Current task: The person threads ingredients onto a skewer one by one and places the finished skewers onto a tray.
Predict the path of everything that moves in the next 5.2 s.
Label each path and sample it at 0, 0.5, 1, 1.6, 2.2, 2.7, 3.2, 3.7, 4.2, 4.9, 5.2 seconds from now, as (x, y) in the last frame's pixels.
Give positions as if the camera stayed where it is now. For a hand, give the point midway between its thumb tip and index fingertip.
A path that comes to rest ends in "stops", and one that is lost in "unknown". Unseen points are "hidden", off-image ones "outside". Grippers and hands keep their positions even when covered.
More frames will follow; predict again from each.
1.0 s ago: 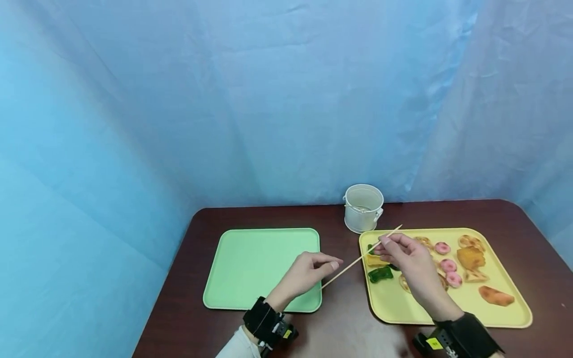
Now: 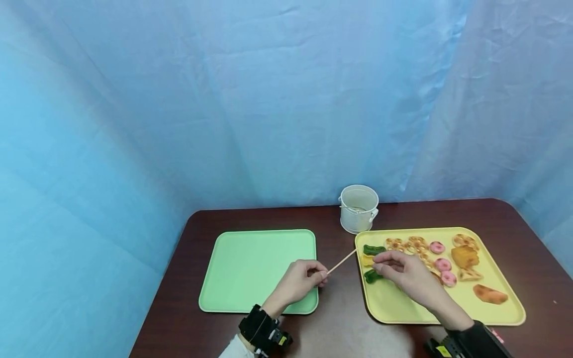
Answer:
green pepper piece: (373, 275) (375, 275) (375, 275) (377, 272) (384, 253) (381, 244) (378, 239) (375, 240) (370, 240) (366, 240) (364, 245)
left hand: (329, 275) (318, 274) (317, 276) (318, 276) (320, 278) (321, 282) (323, 286) (324, 285) (324, 286) (333, 274) (336, 275)
right hand: (374, 262) (378, 270) (378, 271) (381, 272) (384, 253) (384, 247) (380, 245) (378, 243) (374, 246) stops

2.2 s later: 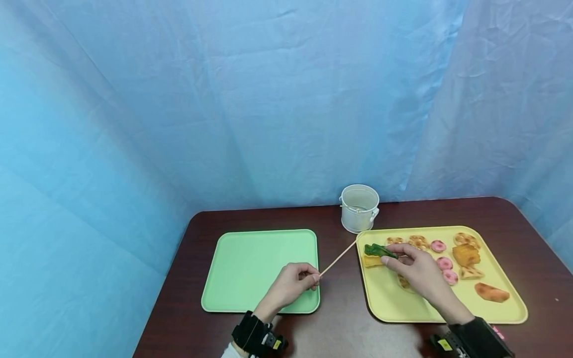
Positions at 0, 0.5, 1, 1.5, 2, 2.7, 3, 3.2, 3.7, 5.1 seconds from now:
wooden skewer: (339, 257) (340, 262) (342, 266) (343, 267) (343, 267) (345, 262) (348, 261) stops
green pepper piece: (385, 252) (382, 243) (378, 238) (376, 239) (370, 239) (366, 240) (365, 244) (364, 246) (357, 256) (344, 268)
left hand: (321, 277) (322, 282) (324, 286) (325, 284) (326, 286) (334, 273) (337, 275) stops
right hand: (385, 252) (385, 246) (381, 244) (379, 242) (375, 245) (373, 243) (371, 244) (368, 244) (360, 253) (357, 255)

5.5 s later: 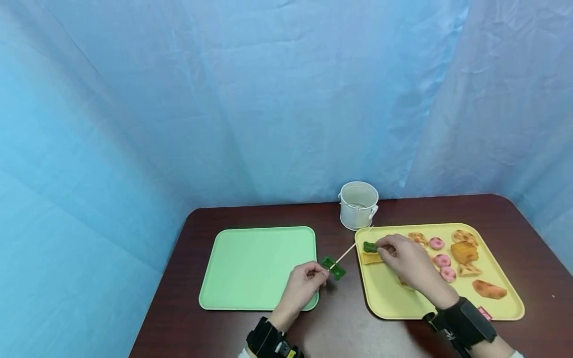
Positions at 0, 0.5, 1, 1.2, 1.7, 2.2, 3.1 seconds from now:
yellow pepper piece: (372, 259) (372, 259) (370, 259) (370, 259) (372, 259) (373, 247) (380, 233)
right hand: (378, 247) (375, 254) (375, 260) (377, 261) (376, 261) (376, 250) (381, 237)

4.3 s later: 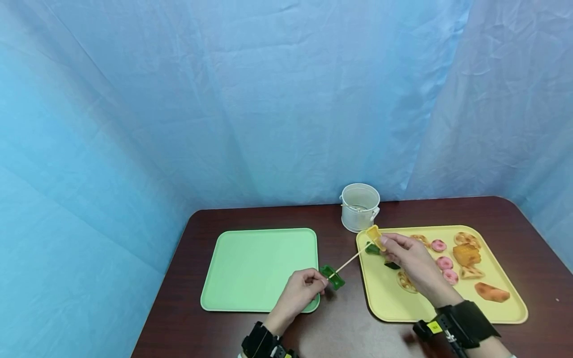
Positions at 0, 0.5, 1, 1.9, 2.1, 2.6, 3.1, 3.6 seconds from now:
yellow pepper piece: (375, 237) (376, 239) (373, 240) (363, 247) (362, 248) (353, 257) (352, 259) (344, 260)
left hand: (328, 283) (328, 283) (330, 283) (336, 278) (336, 278) (339, 277) (339, 277) (331, 279)
right hand: (380, 238) (380, 238) (378, 239) (369, 246) (368, 248) (359, 255) (358, 258) (377, 241)

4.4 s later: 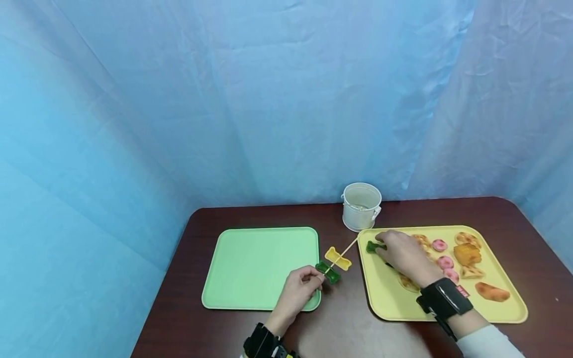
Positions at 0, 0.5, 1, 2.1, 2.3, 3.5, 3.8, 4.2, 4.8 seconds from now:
yellow pepper piece: (338, 259) (339, 258) (340, 258) (342, 263) (344, 266) (346, 266) stops

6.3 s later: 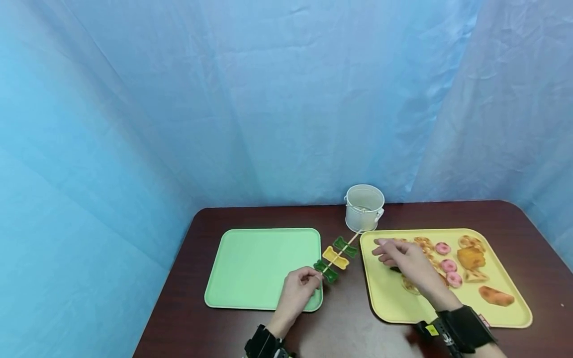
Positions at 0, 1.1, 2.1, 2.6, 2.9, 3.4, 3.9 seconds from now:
wooden skewer: (336, 259) (240, 252) (226, 269) stops
green pepper piece: (326, 271) (238, 260) (227, 267) stops
yellow pepper piece: (336, 259) (242, 246) (230, 254) stops
green pepper piece: (346, 248) (245, 234) (233, 243) stops
left hand: (323, 277) (240, 266) (229, 274) (227, 263) (260, 245) (329, 218) (350, 204)
right hand: (378, 241) (393, 239) (393, 240) (393, 240) (392, 242) (388, 252) (390, 255)

